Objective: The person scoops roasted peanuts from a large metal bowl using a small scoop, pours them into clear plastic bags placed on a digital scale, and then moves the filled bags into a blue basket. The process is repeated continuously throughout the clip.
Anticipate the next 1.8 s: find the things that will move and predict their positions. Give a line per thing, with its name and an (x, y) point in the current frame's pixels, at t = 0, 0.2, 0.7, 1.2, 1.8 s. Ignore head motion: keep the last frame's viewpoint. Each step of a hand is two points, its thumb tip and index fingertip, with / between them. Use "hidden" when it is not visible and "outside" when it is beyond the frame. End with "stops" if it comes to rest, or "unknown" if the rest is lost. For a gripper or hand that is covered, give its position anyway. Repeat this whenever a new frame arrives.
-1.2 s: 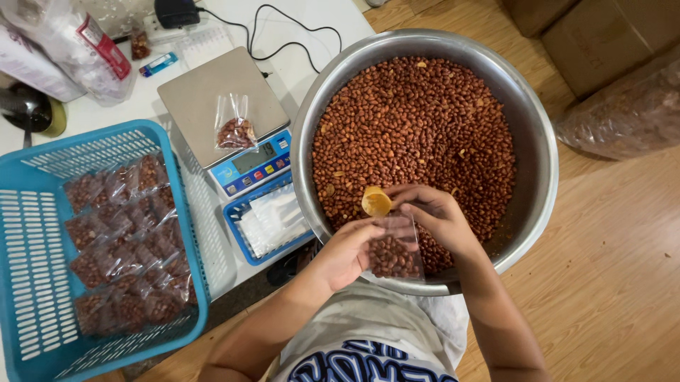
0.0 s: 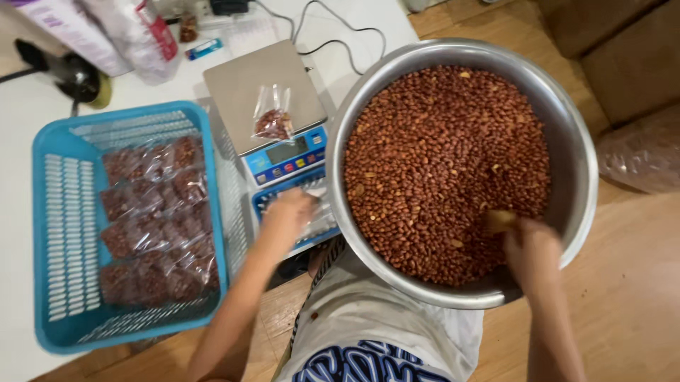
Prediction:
small yellow scoop: (499, 221) (444, 224) (450, 204) (484, 184) (443, 230)
clear plastic peanut bag: hidden hidden (402, 210) (408, 212) (224, 103)
left hand: (314, 208)/(317, 210) (324, 222)/(327, 216) (398, 209)/(397, 198) (412, 191)/(410, 181) (220, 90)/(184, 70)
right hand: (512, 231)/(512, 227) (461, 240)/(459, 235) (474, 221)/(467, 215) (501, 209)/(493, 205) (463, 247)/(457, 242)

